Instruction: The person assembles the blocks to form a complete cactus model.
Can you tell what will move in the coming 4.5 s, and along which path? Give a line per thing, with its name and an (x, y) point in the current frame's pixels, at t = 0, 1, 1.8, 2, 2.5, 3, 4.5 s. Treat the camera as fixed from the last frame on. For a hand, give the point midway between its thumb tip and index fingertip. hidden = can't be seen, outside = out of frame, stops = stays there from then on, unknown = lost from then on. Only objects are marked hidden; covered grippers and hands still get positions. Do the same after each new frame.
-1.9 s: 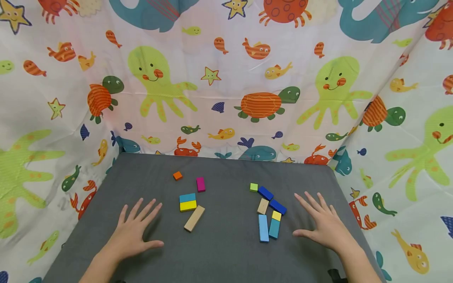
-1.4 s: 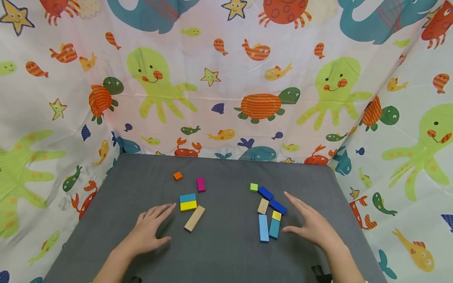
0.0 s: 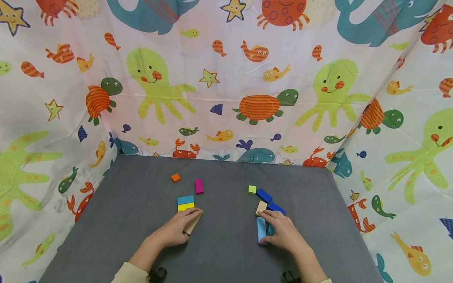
long natural wood block: (193, 222) (200, 226) (217, 235) (219, 239) (225, 242) stops
long light blue block: (261, 230) (261, 231) (261, 231) (261, 231) (261, 231) (257, 228) (231, 212)
left hand: (197, 222) (207, 224) (223, 235) (226, 239) (231, 243) (232, 242) (228, 240)
right hand: (259, 225) (259, 230) (259, 230) (259, 230) (259, 230) (255, 226) (230, 210)

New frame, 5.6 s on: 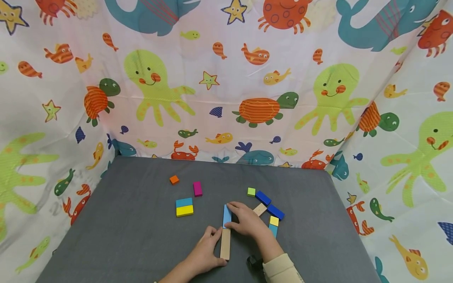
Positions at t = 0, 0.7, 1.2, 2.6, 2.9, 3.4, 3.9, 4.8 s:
left hand: (228, 243) (228, 234) (230, 233) stops
right hand: (227, 213) (226, 211) (230, 207) (251, 210) (257, 211) (269, 213) (276, 220) (277, 218)

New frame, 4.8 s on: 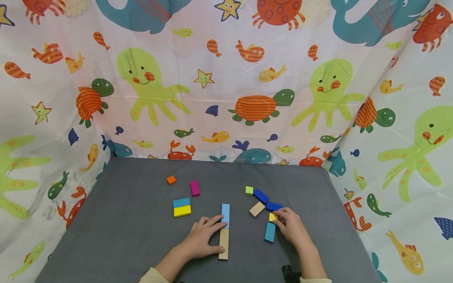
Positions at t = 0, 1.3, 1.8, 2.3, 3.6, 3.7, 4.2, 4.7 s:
small yellow cube: (273, 217) (259, 207) (251, 205) (244, 204) (228, 198) stops
right hand: (275, 217) (260, 207) (252, 206) (245, 204) (229, 196) stops

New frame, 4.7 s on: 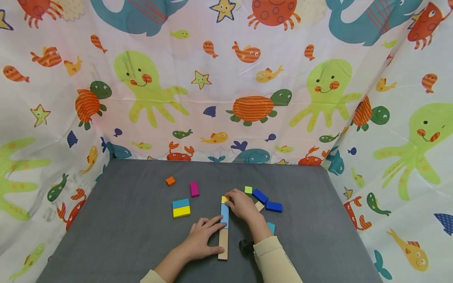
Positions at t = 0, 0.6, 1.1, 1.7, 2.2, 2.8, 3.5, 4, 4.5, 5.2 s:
teal block: (271, 228) (271, 228) (271, 228) (271, 228) (271, 228) (266, 233) (267, 233) (266, 234) (265, 236) (260, 226)
right hand: (227, 199) (232, 200) (247, 205) (261, 213) (269, 221) (269, 229) (268, 231) (264, 229) (268, 233) (258, 224)

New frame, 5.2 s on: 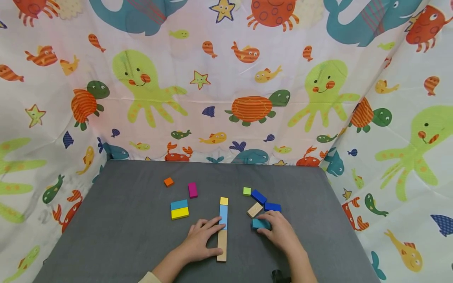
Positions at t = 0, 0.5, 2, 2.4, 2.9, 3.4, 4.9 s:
teal block: (260, 225) (245, 214) (235, 212) stops
short natural wood block: (255, 210) (255, 210) (255, 210) (254, 210) (254, 211) (254, 210) (234, 194)
right hand: (258, 224) (244, 214) (232, 211) (246, 205) (253, 208) (254, 209) (234, 192)

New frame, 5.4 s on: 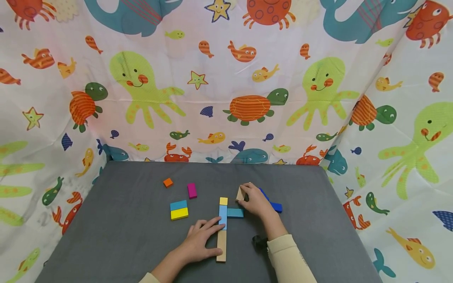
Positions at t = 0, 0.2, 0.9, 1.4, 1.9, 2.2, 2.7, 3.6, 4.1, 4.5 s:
right hand: (240, 193) (241, 194) (241, 198) (240, 200) (252, 193) (265, 196) (272, 205) (271, 208) (273, 213) (272, 213)

